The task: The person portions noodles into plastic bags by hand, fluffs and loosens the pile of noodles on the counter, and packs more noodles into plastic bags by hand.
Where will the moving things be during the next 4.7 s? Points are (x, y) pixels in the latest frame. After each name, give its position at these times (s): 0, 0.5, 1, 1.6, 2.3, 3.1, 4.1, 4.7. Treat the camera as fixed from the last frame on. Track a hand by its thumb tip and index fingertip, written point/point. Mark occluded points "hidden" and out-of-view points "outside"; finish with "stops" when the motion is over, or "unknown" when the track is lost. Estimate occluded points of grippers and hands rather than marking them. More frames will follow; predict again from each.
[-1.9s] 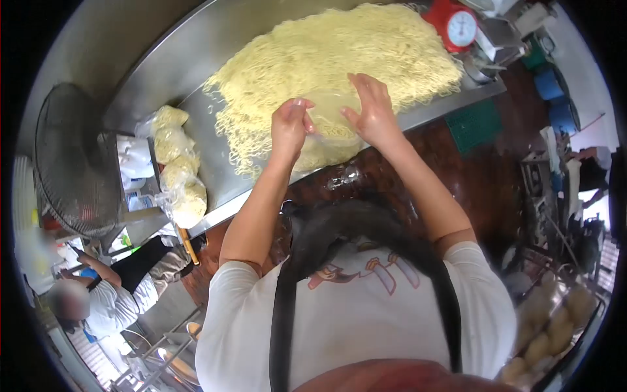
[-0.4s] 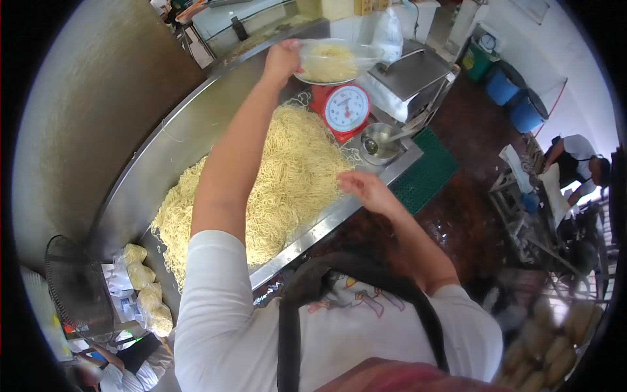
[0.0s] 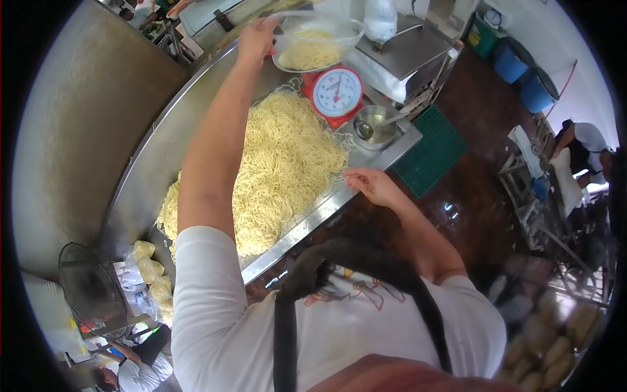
clear plastic bag of noodles: (312, 46) (303, 51) (202, 267) (182, 288) (151, 242) stops
pile of yellow noodles: (269, 171) (269, 171) (269, 171) (269, 171) (269, 171) (269, 171) (269, 182) (267, 189)
left hand: (274, 20)/(275, 24) (236, 37)/(238, 35) (139, 273)/(145, 273) (137, 296)/(139, 295) (137, 264)/(138, 263) (142, 280)/(143, 278) (183, 233)/(183, 232) (169, 237)/(163, 238)
right hand: (353, 181)/(346, 175) (329, 207)/(325, 201) (236, 256)/(235, 249) (195, 281)/(196, 275) (208, 285)/(209, 278) (209, 278)/(208, 272) (241, 261)/(241, 257) (222, 261)/(223, 257)

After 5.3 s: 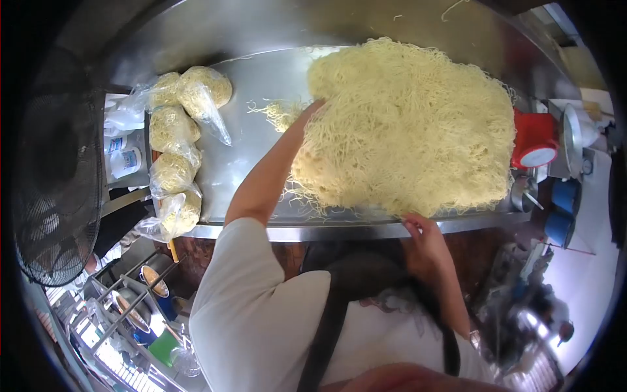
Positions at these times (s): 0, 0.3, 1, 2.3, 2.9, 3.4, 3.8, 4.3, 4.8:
pile of yellow noodles: (402, 127) (392, 133) (385, 137) (382, 146) (382, 135) (387, 125) (386, 150) (391, 138) (381, 126)
left hand: (334, 111)/(331, 108) (322, 88)/(310, 67) (297, 99)/(287, 75) (278, 39)/(266, 20) (324, 129)/(307, 95) (343, 160)/(323, 136) (289, 136)/(259, 98) (307, 166)/(297, 136) (332, 185)/(324, 165)
right hand: (408, 225)/(408, 217) (385, 150)/(399, 117) (392, 124)/(389, 95) (413, 64)/(411, 35) (366, 131)/(370, 111) (366, 158)/(374, 128) (388, 116)/(401, 77) (343, 180)/(349, 143) (371, 182)/(369, 163)

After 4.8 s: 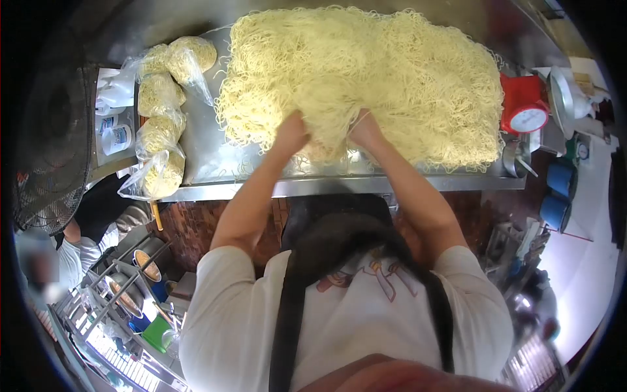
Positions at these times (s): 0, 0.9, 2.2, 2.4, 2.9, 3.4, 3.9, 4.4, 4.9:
left hand: (309, 134)/(301, 116) (264, 84)/(258, 80) (366, 62)/(361, 48) (425, 70)/(412, 68) (493, 162)/(489, 138) (488, 175)/(480, 154) (483, 182)/(475, 163) (493, 177)/(487, 159) (554, 153)/(539, 149)
right hand: (349, 129)/(346, 111) (440, 81)/(444, 62) (479, 127)/(479, 115) (556, 156)/(556, 150) (590, 119)/(594, 122) (589, 106)/(591, 105) (593, 106)/(593, 107) unknown

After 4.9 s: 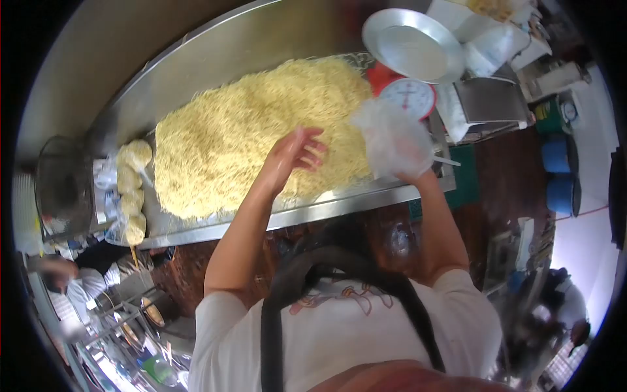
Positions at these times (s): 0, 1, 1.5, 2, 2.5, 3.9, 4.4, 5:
clear plastic bag for noodles: (392, 137) (150, 262) (142, 251) (125, 174) (108, 172) (140, 194) (134, 208) (137, 204)
pile of yellow noodles: (263, 135) (263, 135) (239, 143) (179, 170) (176, 164) (176, 164) (176, 164) (190, 160)
left hand: (300, 127)/(320, 134) (135, 263)/(134, 265) (130, 253)/(128, 253) (111, 168)/(111, 169) (105, 193)/(103, 196) (141, 201)/(139, 197) (131, 204)/(129, 192) (140, 214)/(135, 201)
right hand: (383, 153)/(379, 137) (160, 196)/(146, 191) (146, 182)/(145, 173) (59, 134)/(55, 120) (122, 186)/(122, 171) (147, 196)/(144, 188) (157, 176)/(147, 167) (185, 114)/(184, 108)

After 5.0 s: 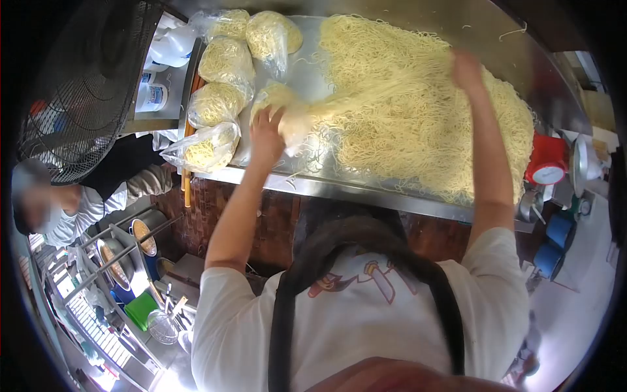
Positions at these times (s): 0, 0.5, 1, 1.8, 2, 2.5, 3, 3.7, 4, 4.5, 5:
clear plastic bag for noodles: (281, 114) (285, 119) (317, 114) (310, 142) (287, 145) (278, 130) (284, 117) (313, 119) (310, 121) (306, 123) (313, 139)
pile of yellow noodles: (421, 108) (428, 111) (428, 111) (428, 111) (434, 115) (418, 109) (429, 108) stops
left hand: (278, 132)/(281, 108) (321, 128)/(318, 122) (320, 114)/(319, 116) (326, 121)/(327, 108) (282, 126)/(290, 105) (264, 123)/(272, 107) (298, 135)/(281, 122) (283, 108)/(288, 108) (328, 131)/(329, 122) (276, 140)/(278, 128) (280, 138)/(277, 138)
right hand: (458, 63)/(451, 52) (292, 105)/(282, 106) (331, 123)/(329, 115) (377, 112)/(369, 86) (369, 92)/(361, 69) (496, 58)/(498, 48) (319, 133)/(309, 115) (342, 129)/(340, 109) (340, 132)/(338, 125) (421, 93)/(424, 74) (358, 125)/(348, 118)

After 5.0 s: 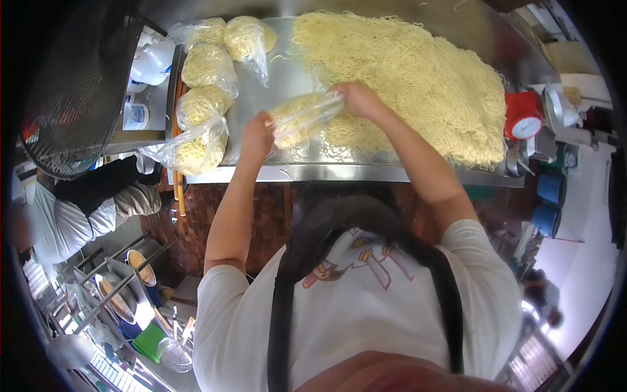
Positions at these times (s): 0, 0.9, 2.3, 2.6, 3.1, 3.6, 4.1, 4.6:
clear plastic bag for noodles: (302, 118) (587, 136) (575, 141) (576, 141) (549, 165) (245, 98) (244, 93) (238, 97)
left hand: (270, 121)/(267, 122) (585, 128)/(587, 123) (567, 117)/(567, 111) (577, 126)/(575, 123) (556, 113)/(554, 112) (218, 53)/(214, 56) (259, 99)/(242, 92) (420, 118)/(411, 94)
right hand: (342, 98)/(331, 94) (573, 138)/(578, 139) (586, 139)/(587, 136) (582, 136)/(586, 135) (561, 155)/(557, 149) (364, 174)/(345, 159) (447, 155)/(442, 143) (547, 159)/(548, 154)

